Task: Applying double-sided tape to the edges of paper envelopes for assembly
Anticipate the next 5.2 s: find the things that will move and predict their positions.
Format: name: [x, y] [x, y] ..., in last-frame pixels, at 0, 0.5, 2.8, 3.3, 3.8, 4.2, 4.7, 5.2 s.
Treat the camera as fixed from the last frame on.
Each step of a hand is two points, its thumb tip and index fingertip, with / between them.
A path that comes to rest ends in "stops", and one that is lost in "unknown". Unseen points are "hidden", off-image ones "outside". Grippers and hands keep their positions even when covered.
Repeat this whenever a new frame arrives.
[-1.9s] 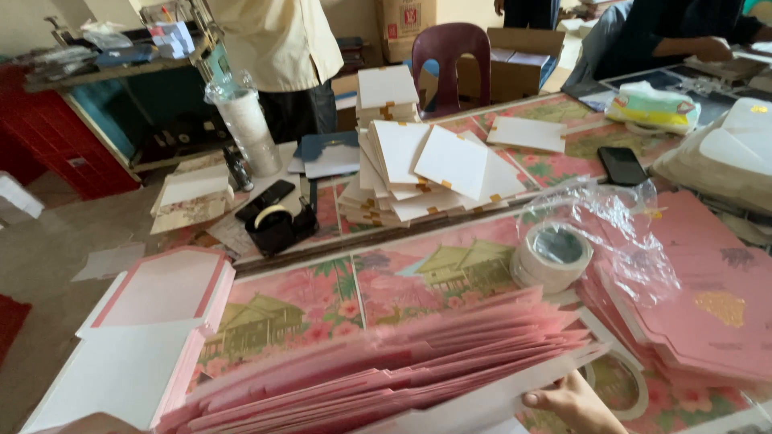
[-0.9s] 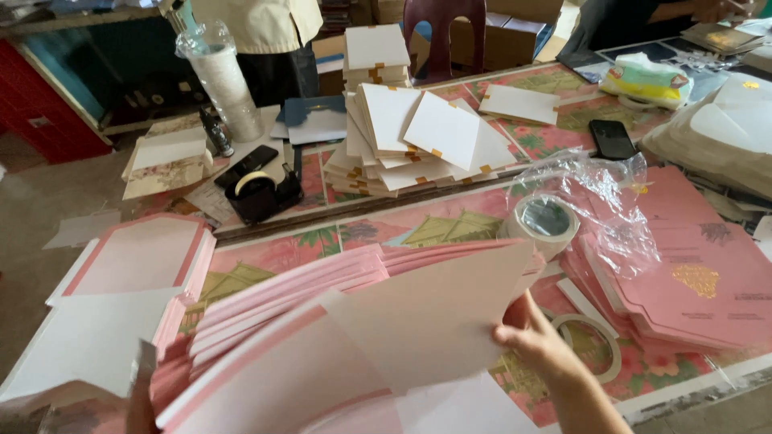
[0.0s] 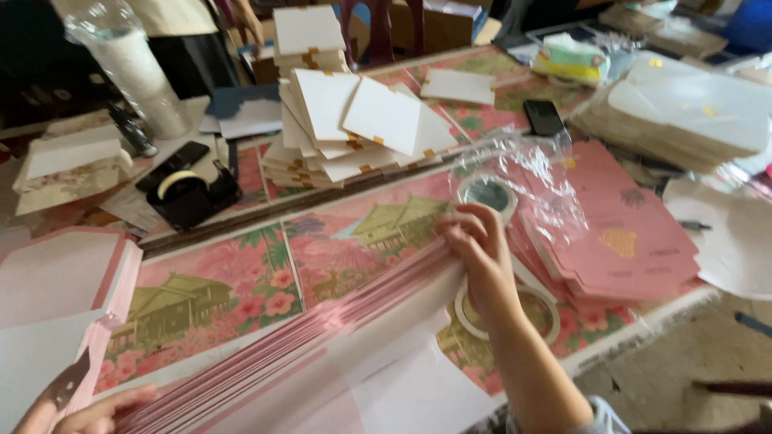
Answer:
stack of pink and white envelope blanks: [320, 350] [315, 351] [264, 392] [274, 360] [320, 330] [347, 346] [344, 350] [327, 373]
small metal cutter blade: hidden hidden hidden hidden hidden [303, 282] [312, 304] [280, 310]
right hand: [453, 241]/[460, 215] [456, 239]/[451, 206] [388, 406]/[371, 262] [387, 354]/[402, 220] [527, 283]/[512, 227] [547, 291]/[521, 228] [466, 315]/[463, 221] [465, 305]/[466, 263]

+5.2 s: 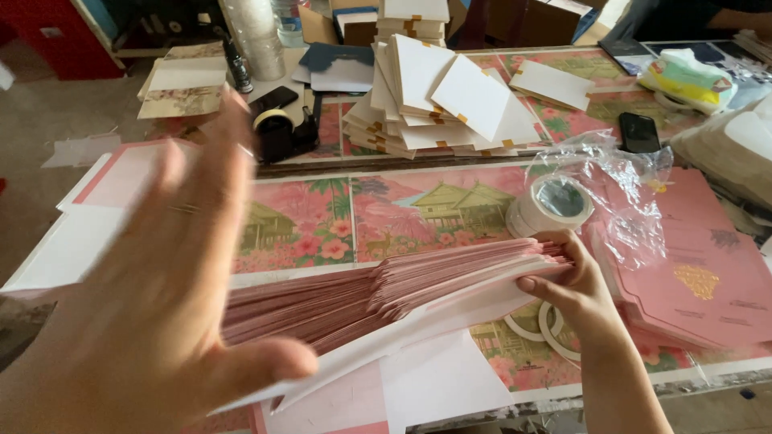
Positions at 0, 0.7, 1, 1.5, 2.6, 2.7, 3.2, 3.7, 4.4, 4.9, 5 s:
stack of pink and white envelope blanks: [374, 307] [373, 293] [379, 297] [388, 307] [382, 277] [380, 277] [402, 272] [410, 270] [377, 292] [374, 285] [377, 291]
small metal cutter blade: [364, 226] [322, 220] [312, 228] [367, 247] [362, 197] [361, 201] [350, 219] [351, 216] [364, 216] [358, 221] [361, 228]
left hand: [340, 352]/[277, 154] [336, 300]/[281, 188] [327, 301]/[305, 215] [346, 316]/[365, 240] [340, 260]/[357, 192] [338, 263]/[358, 195] [330, 283]/[348, 215] [331, 282]/[349, 210] [340, 274]/[357, 204] [347, 299]/[354, 213] [341, 305]/[360, 217]
right hand: [524, 281]/[534, 244] [523, 280]/[534, 241] [528, 284]/[543, 235] [533, 294]/[548, 243] [458, 291]/[472, 226] [457, 284]/[470, 219] [451, 269]/[477, 224] [477, 329]/[498, 318] [464, 292]/[485, 237] [459, 291]/[470, 221] [462, 286]/[464, 207]

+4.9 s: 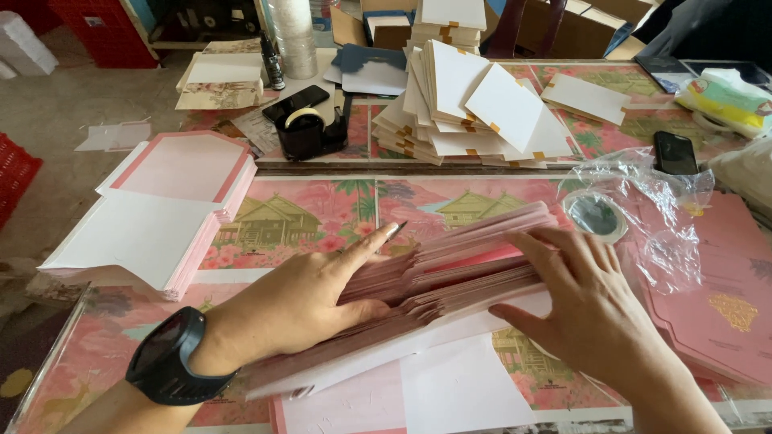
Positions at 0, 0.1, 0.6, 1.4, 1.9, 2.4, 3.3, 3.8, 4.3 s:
stack of pink and white envelope blanks: [410, 295] [414, 303] [416, 301] [429, 307] [423, 319] [424, 330] [429, 325] [421, 292] [419, 323]
thin roll of double-sided tape: [594, 353] [594, 353] [594, 353] [594, 353] [594, 353] [594, 353] hidden hidden [659, 364]
small metal cutter blade: [398, 230] [401, 238] [337, 132] [264, 228] [223, 282] [275, 284] [290, 286] [273, 291] [254, 297]
left hand: [383, 309]/[394, 222] [377, 314]/[400, 226] [403, 353]/[347, 181] [286, 375]/[200, 266] [188, 393]/[220, 276] [217, 383]/[216, 289] [319, 379]/[305, 397] [354, 341]/[294, 292] [319, 347]/[262, 304]
right hand: [495, 308]/[513, 238] [498, 303]/[507, 223] [507, 301]/[517, 228] [585, 323]/[608, 251] [560, 331]/[556, 299] [555, 319]/[557, 294] [583, 350]/[598, 297] [615, 308]/[617, 277] [631, 392]/[620, 387]

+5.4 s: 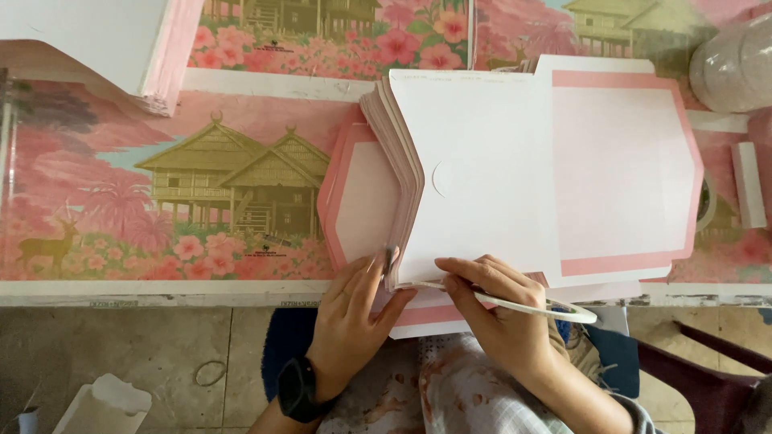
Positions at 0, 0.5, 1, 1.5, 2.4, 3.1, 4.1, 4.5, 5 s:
stack of pink and white envelope blanks: [531, 178] [531, 178] [531, 178] [547, 162] [538, 167] [558, 165] [532, 163] [532, 163] [553, 155]
thin roll of double-sided tape: [537, 307] [601, 337] [605, 331] [634, 332] [616, 325] [659, 310] [568, 334] [605, 318] [640, 309]
small metal cutter blade: [392, 258] [406, 295] [478, 265] [549, 235] [420, 282] [558, 230] [412, 279] [485, 262] [538, 230]
left hand: [411, 290]/[383, 260] [397, 295]/[400, 289] [537, 302]/[556, 274] [555, 288]/[547, 234] [410, 299]/[417, 277] [529, 256]/[556, 228] [397, 296]/[409, 276] [469, 296]/[481, 266] [535, 265]/[536, 231]
right hand: [450, 277]/[439, 265] [535, 268]/[528, 261] [558, 270]/[554, 256] [579, 267]/[581, 267] [566, 257]/[563, 258] [593, 256]/[596, 231] [500, 277]/[498, 261] [556, 251]/[560, 259] [589, 250]/[590, 232]

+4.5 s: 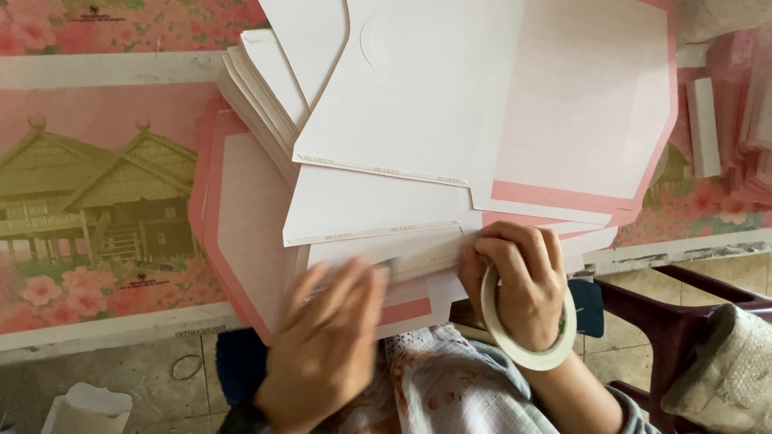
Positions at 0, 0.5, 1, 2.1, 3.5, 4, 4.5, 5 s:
stack of pink and white envelope blanks: [452, 133] [461, 127] [430, 137] [469, 124] [455, 132] [460, 122] [459, 131] [459, 131]
thin roll of double-sided tape: [528, 316] [563, 308] [450, 344] [583, 299] [543, 318] [575, 300] [453, 339] [542, 314]
small metal cutter blade: [386, 270] [444, 226] [286, 298] [454, 220] hidden [450, 223] [288, 298] [319, 294]
left hand: [371, 312]/[378, 279] [443, 269]/[441, 228] [280, 322]/[272, 304] [435, 251]/[449, 218] [462, 287]/[489, 263] [460, 268]/[447, 220] [281, 323]/[278, 300] [304, 310]/[310, 293]
right hand: [474, 242]/[478, 252] [507, 241]/[504, 222] [373, 281]/[353, 262] [505, 250]/[505, 208] [494, 256]/[485, 251] [507, 231]/[503, 210] [369, 281]/[349, 265] [488, 240]/[482, 230]

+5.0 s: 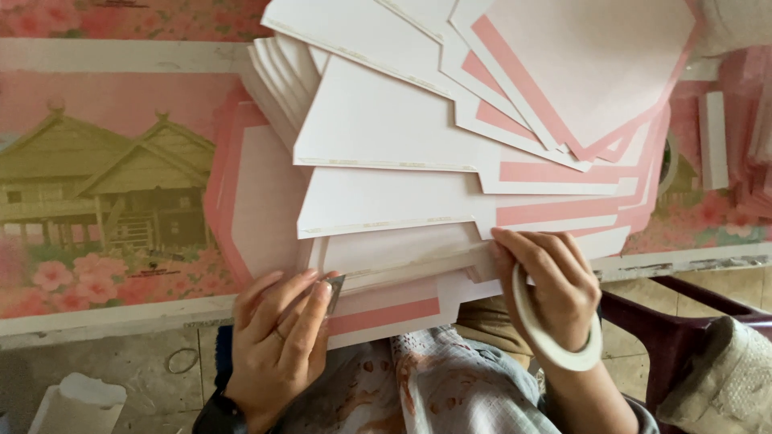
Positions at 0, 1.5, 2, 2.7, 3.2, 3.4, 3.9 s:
thin roll of double-sided tape: [556, 318] [516, 340] [573, 324] [584, 323] [475, 344] [516, 339] [563, 339]
small metal cutter blade: [334, 291] [345, 292] [546, 252] [477, 221] [336, 317] [350, 294] hidden
left hand: [317, 307]/[326, 290] [328, 312]/[337, 292] [489, 289]/[531, 273] [492, 285]/[473, 221] [330, 317]/[332, 307] [337, 310]/[345, 293] [412, 331]/[416, 323]
right hand: [504, 244]/[498, 233] [439, 273]/[432, 247] [517, 255]/[510, 241] [513, 253]/[506, 238] [398, 279]/[378, 263] [436, 288]/[426, 265] [481, 272]/[473, 264]

